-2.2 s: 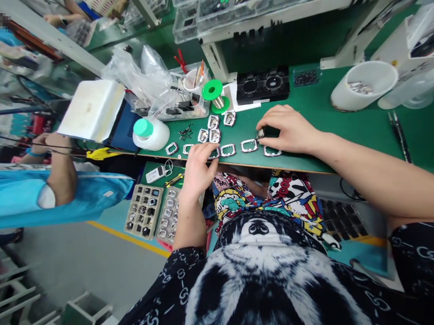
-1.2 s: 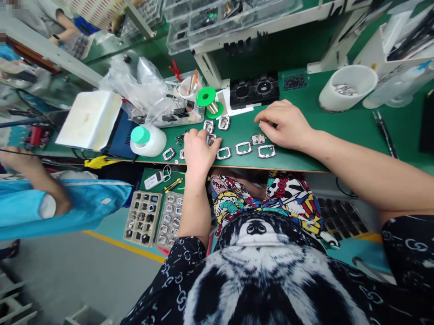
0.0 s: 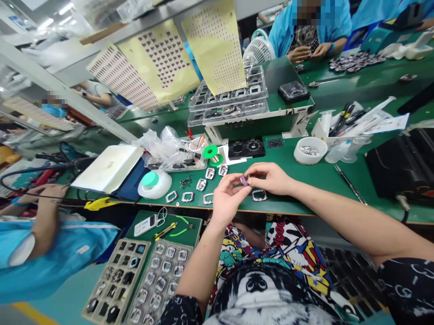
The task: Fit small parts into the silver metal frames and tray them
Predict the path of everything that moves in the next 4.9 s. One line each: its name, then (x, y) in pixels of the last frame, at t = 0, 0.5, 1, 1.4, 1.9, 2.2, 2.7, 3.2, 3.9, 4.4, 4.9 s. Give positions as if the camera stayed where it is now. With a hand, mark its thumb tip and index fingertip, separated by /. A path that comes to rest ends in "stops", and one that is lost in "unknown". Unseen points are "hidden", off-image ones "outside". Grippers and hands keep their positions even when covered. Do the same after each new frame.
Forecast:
purple-sided silver watch frame: (243, 181) (242, 180) (241, 182) (240, 183) (239, 182) (241, 183) (242, 185) (240, 186) (237, 186) (231, 186) (227, 190)
small metal watch module: hidden hidden hidden (246, 181) (247, 180) (248, 180) (249, 181) (249, 178) (250, 174) (254, 167) (253, 162)
left hand: (252, 189)/(244, 176) (249, 188)/(241, 174) (249, 191)/(239, 177) (247, 190)/(236, 176) (246, 191)/(236, 177) (247, 191)/(238, 179) (246, 191)/(240, 180) (246, 192)/(238, 181) (244, 193)/(235, 181) (238, 192)/(229, 181) (228, 201)/(223, 184)
right hand: (246, 182)/(244, 179) (248, 194)/(244, 180) (244, 191)/(244, 181) (243, 191)/(244, 180) (243, 187)/(244, 178) (245, 185)/(245, 178) (248, 183)/(244, 178) (246, 184)/(245, 176) (246, 182)/(247, 172) (249, 175)/(251, 165) (249, 172)/(249, 159)

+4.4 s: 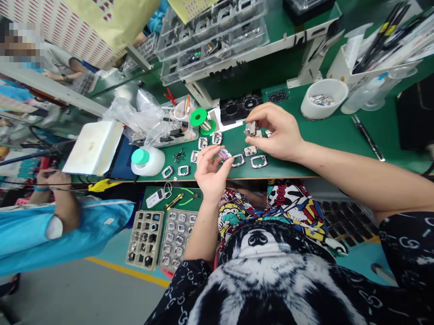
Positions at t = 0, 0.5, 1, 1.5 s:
purple-sided silver watch frame: (224, 155) (220, 160) (213, 164) (213, 160)
left hand: (234, 161)/(222, 149) (221, 172)/(214, 154) (209, 172)/(207, 154) (207, 164)/(209, 149)
right hand: (244, 139)/(247, 126) (245, 136)/(245, 119) stops

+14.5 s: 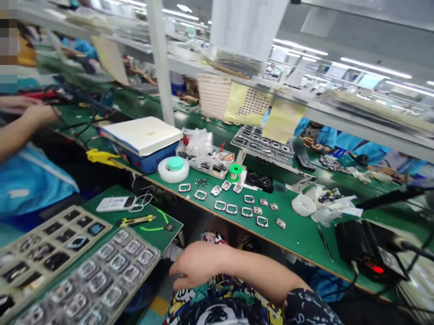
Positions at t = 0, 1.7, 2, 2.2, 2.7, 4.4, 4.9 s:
right hand: (173, 287)/(183, 277) outside (281, 314)/(283, 324) (285, 323)/outside outside unknown

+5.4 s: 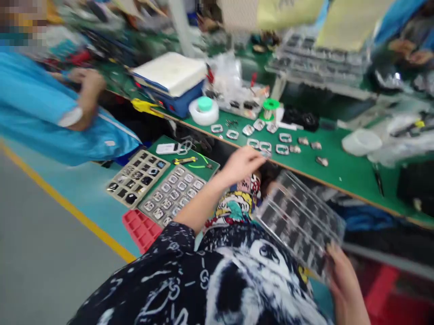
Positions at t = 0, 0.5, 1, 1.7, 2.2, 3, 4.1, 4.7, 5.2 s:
silver metal frame: (265, 153) (226, 170) (225, 169) hidden hidden hidden (220, 174) stops
silver metal frame: (282, 149) (282, 149) (282, 149) (282, 150) (257, 167) (242, 176) hidden (232, 178) (232, 176)
silver metal frame: (265, 145) (265, 145) (265, 145) (265, 145) (265, 145) (265, 145) (244, 178) stops
clear plastic compartment tray: (298, 224) (250, 194) (246, 194) (249, 194) (251, 197) (249, 195) (241, 193) stops
left hand: (265, 161)/(263, 164) (228, 174)/(227, 177) (230, 172)/(227, 175) (277, 150)/(274, 153) (257, 174)/(256, 173) (251, 162)/(254, 159) (246, 183)/(241, 187) (246, 156)/(250, 150) (249, 157)/(248, 156)
right hand: (315, 228)/(312, 225) (272, 207)/(270, 204) (269, 204)/(267, 201) (269, 203)/(267, 200) (270, 205)/(268, 201) (272, 205)/(270, 201) (263, 199)/(261, 196) stops

